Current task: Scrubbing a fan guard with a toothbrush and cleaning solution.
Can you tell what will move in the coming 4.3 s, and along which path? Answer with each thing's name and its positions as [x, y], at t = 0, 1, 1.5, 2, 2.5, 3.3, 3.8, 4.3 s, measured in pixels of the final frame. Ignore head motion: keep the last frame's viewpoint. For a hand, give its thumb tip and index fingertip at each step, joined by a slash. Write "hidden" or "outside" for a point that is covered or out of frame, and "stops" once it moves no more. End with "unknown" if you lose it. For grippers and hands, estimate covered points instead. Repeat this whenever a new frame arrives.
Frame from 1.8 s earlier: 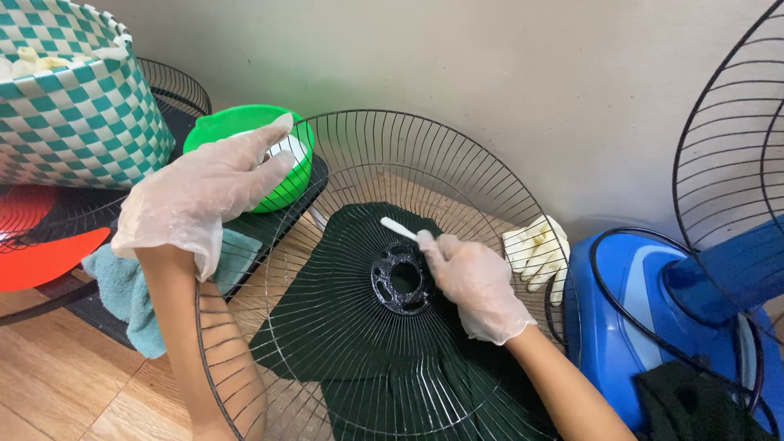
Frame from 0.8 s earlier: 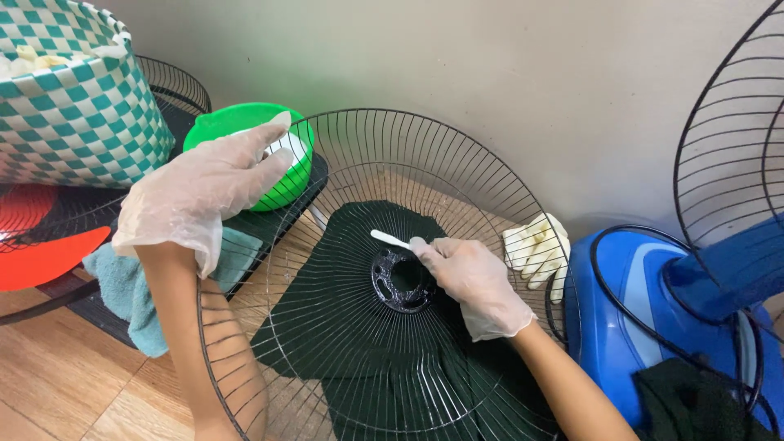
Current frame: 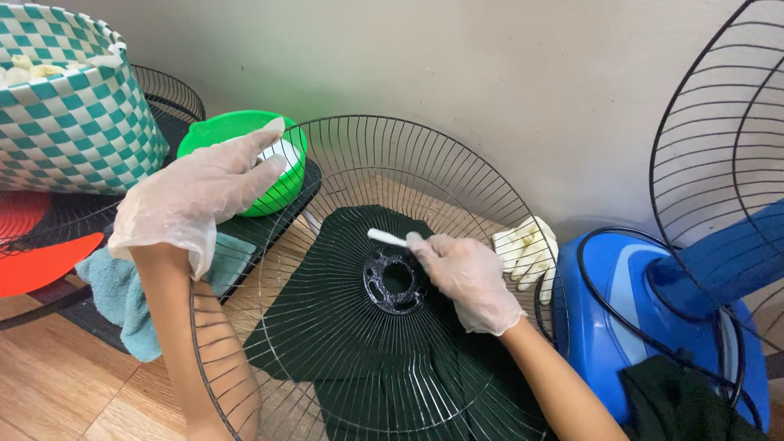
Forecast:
white toothbrush: [398, 241] [397, 242] [408, 231] [404, 241] [408, 237] [402, 246] [408, 227] [396, 250]
right hand: [413, 239]/[426, 263] [413, 238]/[424, 260] [421, 231]/[433, 259] [418, 238]/[435, 266] [422, 233]/[445, 267] [419, 238]/[438, 271] [419, 230]/[431, 259] [414, 243]/[429, 269]

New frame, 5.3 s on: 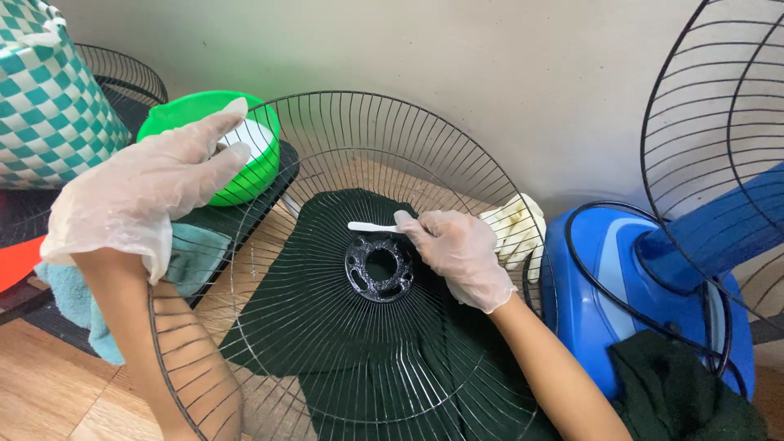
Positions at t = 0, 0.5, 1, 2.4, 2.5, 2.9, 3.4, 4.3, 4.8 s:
white toothbrush: [382, 229] [371, 238] [373, 239] [396, 224] [396, 228] [397, 220] [394, 221] [389, 220] [388, 233]
right hand: [399, 219]/[418, 240] [393, 229]/[398, 250] [393, 230]/[409, 255] [412, 216]/[423, 236] [413, 215]/[429, 238] [412, 212]/[429, 237] [416, 221]/[422, 224] [404, 219]/[424, 258] [408, 226]/[428, 256]

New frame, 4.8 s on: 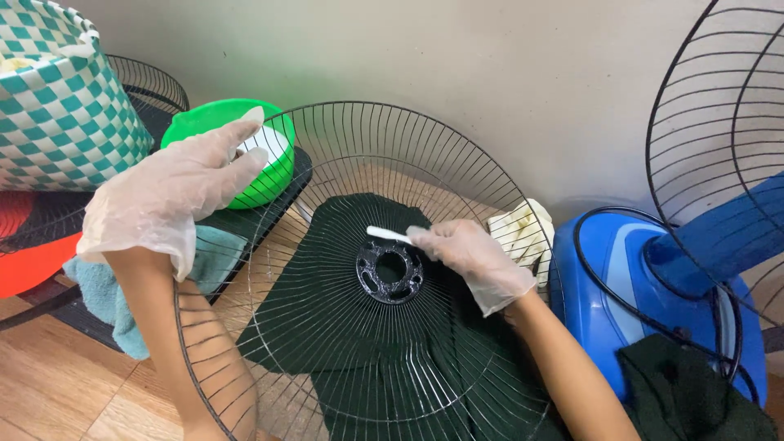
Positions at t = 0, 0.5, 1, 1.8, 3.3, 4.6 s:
white toothbrush: [398, 236] [418, 214] [384, 235] [390, 234] [386, 173] [398, 193]
left hand: [264, 157]/[251, 117] [266, 157]/[247, 119] [248, 174]/[257, 119] [248, 176]/[260, 118] [246, 174]/[253, 153] [230, 170]/[244, 141]
right hand: [417, 229]/[436, 260] [426, 214]/[442, 245] [402, 231]/[423, 262] [408, 226]/[423, 255] [400, 172]/[411, 198] [412, 192]/[429, 218]

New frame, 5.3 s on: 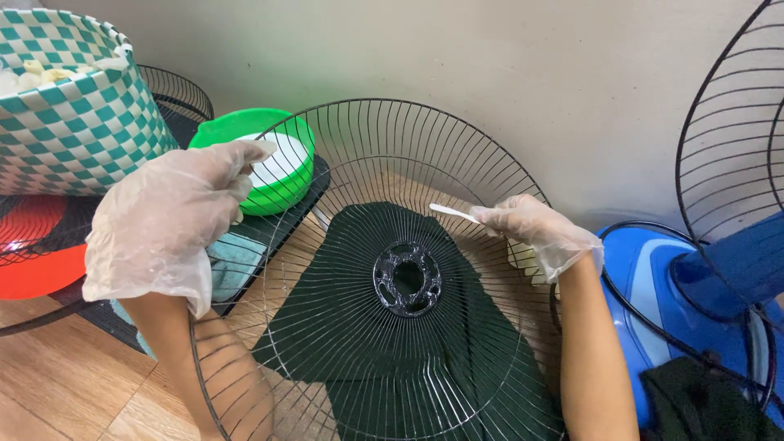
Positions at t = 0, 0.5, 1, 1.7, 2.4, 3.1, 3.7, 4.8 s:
white toothbrush: [461, 214] [442, 203] [395, 211] [379, 224] [429, 199] [420, 204] [458, 207] [444, 222]
right hand: [473, 215]/[496, 238] [458, 202]/[481, 233] [410, 207]/[419, 236] [397, 218]/[413, 248] [442, 195]/[459, 224] [434, 200]/[443, 221] [470, 202]/[488, 225] [447, 255]/[446, 253]

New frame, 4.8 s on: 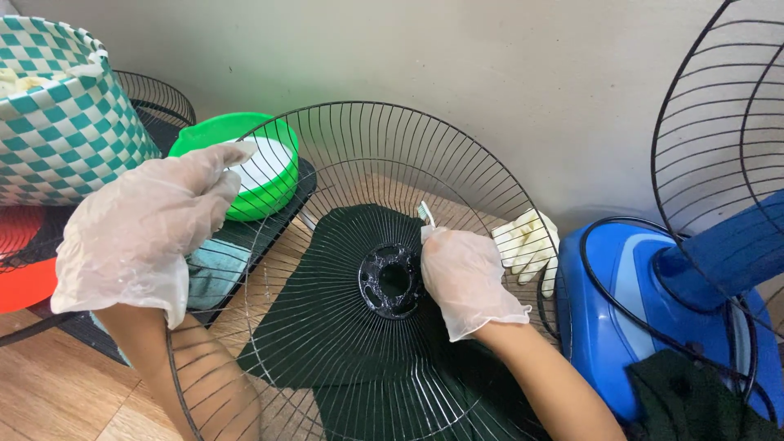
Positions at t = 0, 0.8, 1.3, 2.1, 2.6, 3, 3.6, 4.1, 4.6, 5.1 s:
white toothbrush: [430, 220] [445, 231] [444, 233] [410, 203] [396, 210] [407, 199] [409, 201] [409, 200] [416, 200] [419, 189]
right hand: [434, 254]/[433, 251] [452, 261]/[458, 264] [443, 247]/[453, 262] [419, 208]/[438, 226] [412, 208]/[424, 219] [419, 202]/[431, 225] [421, 203]/[445, 232] [417, 201]/[434, 229] [428, 197]/[449, 228] [429, 193]/[449, 225]

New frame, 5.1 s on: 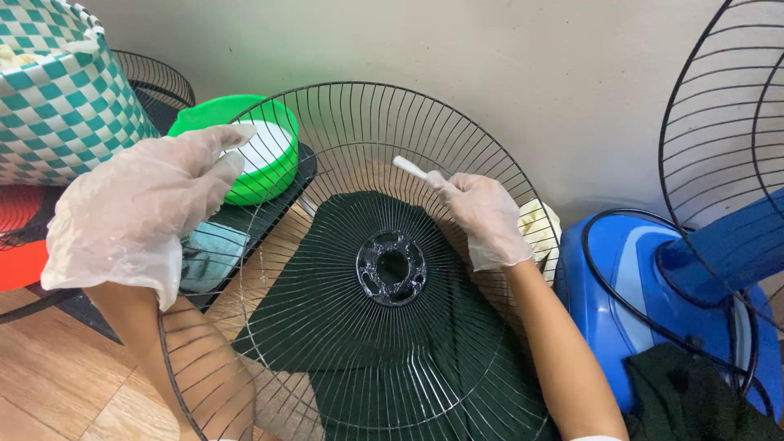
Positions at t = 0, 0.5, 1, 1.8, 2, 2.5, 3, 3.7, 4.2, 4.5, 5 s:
white toothbrush: [420, 173] [417, 197] [435, 183] [413, 191] [409, 196] [402, 239] [401, 242] [359, 278] [401, 260] [413, 266] [429, 257]
right hand: [430, 176]/[449, 210] [429, 189]/[456, 226] [446, 177]/[466, 213] [415, 201]/[430, 240] [405, 214]/[423, 247] [392, 263]/[410, 280] [379, 272]/[401, 288] [372, 310]/[388, 326] [425, 243]/[456, 257] [430, 252]/[451, 261] [442, 247]/[465, 257]

